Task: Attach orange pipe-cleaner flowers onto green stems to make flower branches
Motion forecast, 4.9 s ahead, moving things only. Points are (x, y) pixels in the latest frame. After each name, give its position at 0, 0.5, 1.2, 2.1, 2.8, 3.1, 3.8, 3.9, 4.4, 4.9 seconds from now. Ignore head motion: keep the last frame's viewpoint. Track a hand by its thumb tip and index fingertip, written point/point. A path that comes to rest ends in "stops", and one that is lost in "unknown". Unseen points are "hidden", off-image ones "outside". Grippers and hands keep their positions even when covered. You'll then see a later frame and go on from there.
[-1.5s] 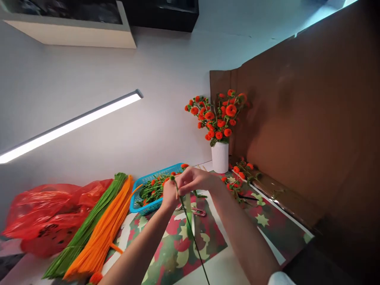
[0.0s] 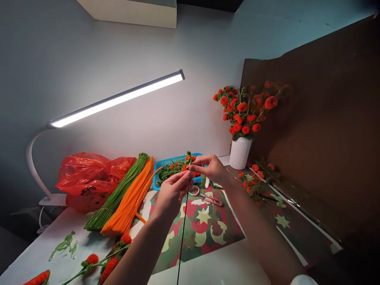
long green wire stem: (185, 220) (180, 216) (173, 215) (176, 214) (169, 214) (187, 216) (186, 219) (186, 218) (178, 215) (176, 217)
green floral tape roll: (205, 182) (196, 183) (192, 198) (185, 201) (190, 197) (200, 189) (199, 196) (194, 202) (200, 188) (209, 188)
orange pipe-cleaner flower: (189, 159) (185, 153) (195, 157) (193, 150) (183, 150) (177, 158) (170, 164) (172, 161) (184, 149) (191, 152)
left hand: (190, 173)/(190, 171) (184, 170)/(182, 168) (186, 171)/(184, 167) (186, 171)/(188, 176) (185, 170)/(185, 179) (181, 168)/(181, 165) (180, 167)/(177, 167) (179, 167)/(179, 169) (190, 174)/(190, 176) (192, 174)/(191, 177)
right hand: (189, 168)/(189, 170) (181, 165)/(184, 166) (191, 168)/(184, 169) (190, 165)/(185, 168) (186, 166)/(183, 169) (182, 171)/(181, 175) (179, 175)/(179, 180) (180, 173)/(179, 178) (190, 165)/(187, 171) (187, 166)/(187, 171)

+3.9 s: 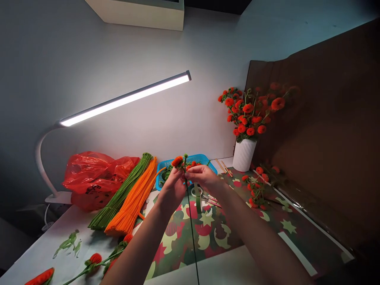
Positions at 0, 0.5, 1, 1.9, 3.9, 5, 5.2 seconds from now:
long green wire stem: (191, 220) (183, 217) (181, 218) (175, 219) (232, 208) (202, 221) (200, 220)
green floral tape roll: (199, 203) (205, 189) (214, 190) (193, 204) (240, 202) (207, 197) (208, 193)
orange pipe-cleaner flower: (177, 162) (190, 149) (196, 153) (193, 152) (219, 148) (205, 149) (204, 148)
orange pipe-cleaner flower: hidden hidden hidden hidden (198, 169) (194, 153) (192, 152)
left hand: (184, 168)/(183, 170) (195, 175)/(195, 177) (196, 175)/(195, 178) (192, 172)/(192, 180) (222, 167)/(222, 166) (203, 176)/(200, 167) (201, 174)/(196, 165)
right hand: (185, 174)/(184, 178) (196, 166)/(192, 172) (192, 167)/(192, 172) (192, 169)/(189, 176) (221, 171)/(217, 173) (196, 165)/(194, 168) (195, 163)/(193, 166)

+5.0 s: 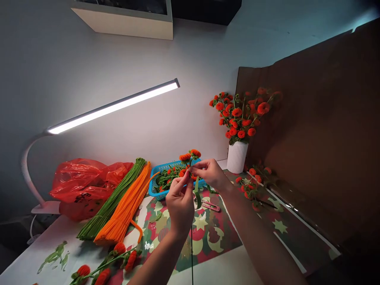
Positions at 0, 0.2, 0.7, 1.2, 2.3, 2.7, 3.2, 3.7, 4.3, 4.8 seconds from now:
long green wire stem: (192, 226) (190, 225) (190, 225) (185, 221) (186, 215) (173, 215) (174, 221) (174, 220) (172, 220) (192, 221)
green floral tape roll: (197, 201) (199, 197) (194, 201) (197, 196) (206, 193) (189, 204) (202, 190) (205, 202) stops
orange pipe-cleaner flower: (195, 154) (195, 152) (194, 152) (200, 153) (189, 149) (190, 149) (197, 149) (205, 155) (196, 146) (190, 152)
orange pipe-cleaner flower: (185, 158) (183, 156) (182, 155) (188, 154) (202, 155) (198, 154) (200, 154) (196, 154) (185, 150) (179, 159)
left hand: (193, 180)/(191, 171) (192, 178)/(187, 170) (193, 179)/(191, 170) (193, 177)/(190, 171) (196, 176)/(196, 182) (186, 171)/(186, 179) (192, 175)/(191, 178) (190, 175)/(190, 182) (186, 174)/(188, 181) (179, 170)/(174, 155)
right hand: (187, 169)/(186, 173) (186, 168)/(184, 171) (185, 168)/(183, 170) (192, 171)/(188, 171) (193, 170)/(194, 171) (189, 169)/(188, 174) (188, 172)/(191, 168) (192, 175)/(186, 176) (190, 170)/(182, 174) (188, 176)/(184, 179)

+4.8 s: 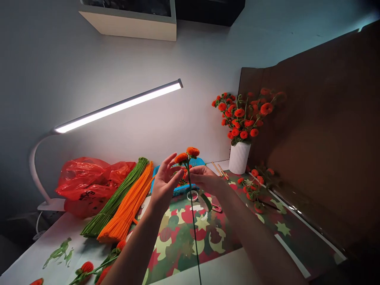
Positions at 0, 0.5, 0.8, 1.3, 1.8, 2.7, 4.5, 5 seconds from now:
long green wire stem: (194, 220) (191, 224) (192, 223) (191, 223) (196, 221) (195, 217) (222, 195) (225, 188)
green floral tape roll: (205, 201) (199, 207) (189, 216) (188, 215) (197, 209) (202, 201) (223, 186) (228, 179)
orange pipe-cleaner flower: (192, 152) (186, 158) (188, 157) (188, 158) (191, 156) (198, 148) (214, 137) (218, 135)
orange pipe-cleaner flower: (182, 158) (171, 170) (172, 170) (173, 169) (175, 169) (184, 157) (229, 145) (232, 143)
left hand: (181, 169)/(176, 154) (176, 173)/(173, 168) (179, 174)/(176, 166) (177, 173)/(176, 166) (181, 176)/(177, 170) (197, 182)/(194, 187) (194, 178)/(195, 179) unknown
right hand: (190, 176)/(186, 179) (186, 182)/(186, 187) (186, 183)/(187, 186) (186, 184)/(183, 187) (190, 180)/(187, 185) (191, 170)/(190, 175) (222, 160)/(221, 166) (225, 157)/(222, 162)

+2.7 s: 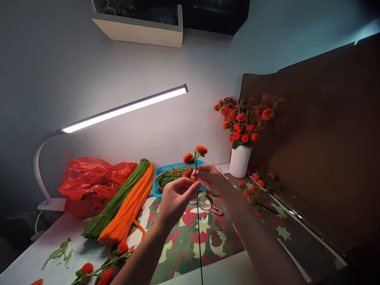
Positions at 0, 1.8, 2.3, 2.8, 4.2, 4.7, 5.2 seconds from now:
long green wire stem: (198, 219) (225, 197) (228, 190) (229, 190) (198, 203) stops
green floral tape roll: (205, 203) (226, 189) (231, 182) (234, 179) (207, 197) (218, 188) (215, 187)
orange pipe-cleaner flower: (201, 150) (217, 140) (221, 138) (224, 137) (197, 143) stops
orange pipe-cleaner flower: (188, 158) (231, 148) (234, 146) (237, 146) (210, 151) stops
left hand: (200, 183)/(197, 189) (196, 180)/(197, 181) unknown
right hand: (195, 172)/(194, 176) (225, 162)/(224, 168) (228, 160)/(224, 165) (230, 159)/(227, 165) (202, 164)/(202, 169) stops

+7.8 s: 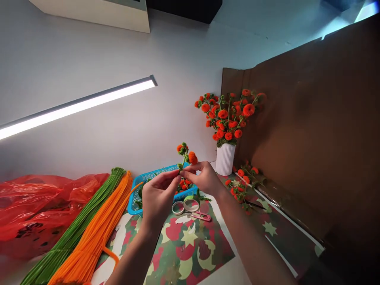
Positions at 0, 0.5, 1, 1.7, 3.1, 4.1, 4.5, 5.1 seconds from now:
long green wire stem: (166, 218) (166, 217) (164, 217) (169, 217) (168, 217) (170, 223) (168, 221) (174, 220)
green floral tape roll: (191, 204) (187, 204) (195, 203) (193, 205) (187, 208) (185, 206) (196, 196) (197, 203)
orange pipe-cleaner flower: (180, 148) (184, 149) (198, 155) (198, 150) (180, 144) (170, 157) (183, 148) (187, 148)
orange pipe-cleaner flower: (192, 158) (188, 159) (180, 157) (180, 155) (182, 150) (166, 162) (179, 151) (171, 154)
small green pipe-cleaner leaf: (180, 166) (179, 168) (179, 170) (182, 167) (179, 162) (169, 173) (177, 164) (175, 166)
left hand: (182, 177)/(180, 172) (178, 178)/(174, 176) (182, 180)/(168, 179) (182, 181)/(179, 176) (179, 173)/(180, 183) (169, 180)/(167, 178) (184, 177)/(184, 182) (181, 178)/(182, 185)
right hand: (179, 173)/(178, 176) (179, 173)/(177, 178) (182, 178)/(180, 178) (183, 176)/(182, 177) (178, 169)/(176, 172) (167, 180)/(172, 185) (176, 169)/(180, 173) (179, 172)/(181, 176)

